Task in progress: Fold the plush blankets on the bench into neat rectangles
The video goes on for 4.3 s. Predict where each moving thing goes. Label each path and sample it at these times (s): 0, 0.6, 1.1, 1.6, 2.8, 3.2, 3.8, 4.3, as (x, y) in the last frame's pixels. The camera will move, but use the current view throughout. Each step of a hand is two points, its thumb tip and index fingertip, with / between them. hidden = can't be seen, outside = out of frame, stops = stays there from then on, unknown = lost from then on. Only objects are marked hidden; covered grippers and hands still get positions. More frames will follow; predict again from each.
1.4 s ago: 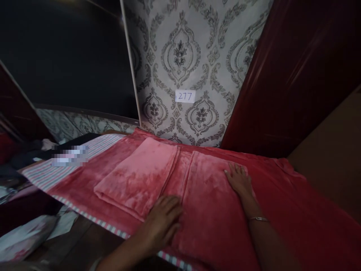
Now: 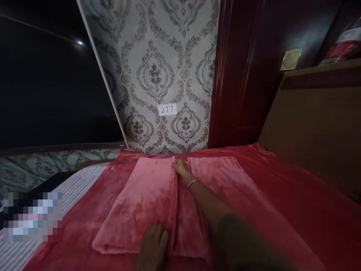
pink plush blanket: (183, 203) (189, 203) (193, 205) (187, 201) (183, 195) (185, 195) (179, 194) (192, 201)
left hand: (155, 242)/(167, 232) (178, 246)/(186, 235) (150, 208)/(147, 191) (135, 223)/(136, 205) (114, 254)/(116, 224) unknown
right hand: (173, 165)/(173, 165) (181, 163)/(181, 163) (166, 176)/(169, 165) (150, 167)/(150, 159) (143, 164)/(143, 163) (147, 163)/(143, 163) (145, 163)/(143, 159) (163, 179)/(164, 167)

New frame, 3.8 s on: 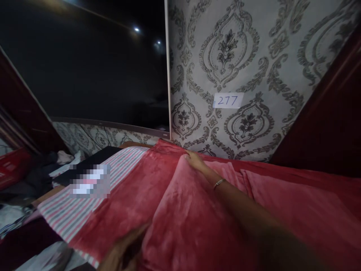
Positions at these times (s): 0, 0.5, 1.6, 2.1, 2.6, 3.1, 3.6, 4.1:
pink plush blanket: (234, 215) (249, 229) (249, 229) (249, 229) (249, 229) (249, 229) (246, 229) (239, 226)
left hand: (140, 240)/(146, 218) (196, 172)/(190, 160) (195, 175)/(196, 163) (197, 174)/(194, 162) (224, 181)/(223, 170) (239, 193)/(237, 178) (259, 180)/(245, 165) (255, 173)/(249, 160)
right hand: (185, 157)/(182, 151) (207, 183)/(209, 168) (232, 171)/(231, 160) (233, 185)/(236, 166) outside/(239, 222) outside/(264, 257) outside outside

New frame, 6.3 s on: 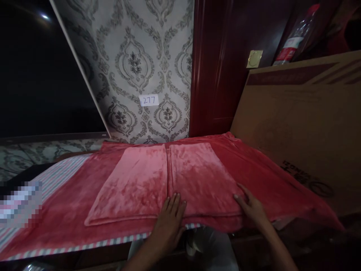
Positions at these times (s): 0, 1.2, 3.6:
pink plush blanket: (170, 181) (135, 184) (134, 182)
left hand: (180, 226)/(188, 202) (93, 197)/(99, 190) (106, 191)/(106, 185)
right hand: (234, 193)/(234, 184) (128, 171)/(122, 170) (162, 190)/(168, 176)

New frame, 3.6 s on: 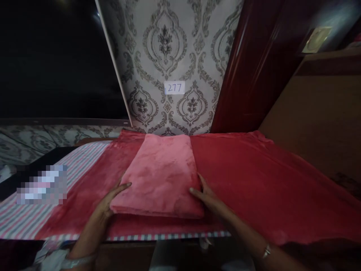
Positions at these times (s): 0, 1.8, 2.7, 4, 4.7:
pink plush blanket: (161, 175) (246, 169) (201, 182) (196, 180) (196, 180)
left hand: (134, 182)/(131, 174) (157, 150)/(151, 141) (155, 190)/(156, 183) (166, 199)/(162, 180) (183, 224)/(186, 204)

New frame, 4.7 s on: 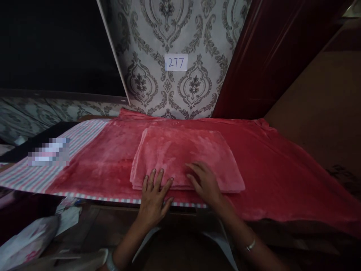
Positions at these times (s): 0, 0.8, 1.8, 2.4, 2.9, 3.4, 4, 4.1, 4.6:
pink plush blanket: (185, 158) (185, 158) (185, 158) (185, 158) (184, 161) (184, 155) (175, 157) stops
left hand: (169, 195)/(173, 179) (168, 161)/(173, 148) (163, 135)/(157, 131) (156, 140)/(146, 135) (147, 154)/(142, 152) (141, 150)/(140, 138) (130, 155)/(128, 147) (133, 147)/(130, 137) (171, 167)/(170, 152)
right hand: (190, 174)/(184, 165) (201, 143)/(194, 134) (195, 134)/(194, 133) (217, 142)/(221, 137) (227, 159)/(224, 152) unknown

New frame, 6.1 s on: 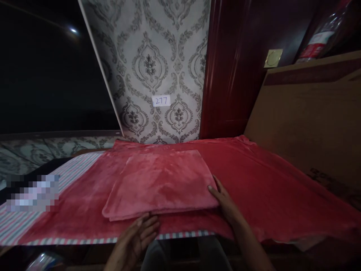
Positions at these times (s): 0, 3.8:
pink plush blanket: (164, 183) (161, 193)
left hand: (142, 221)/(148, 217) (133, 175)/(127, 167)
right hand: (209, 184)/(209, 174) (186, 170)/(184, 159)

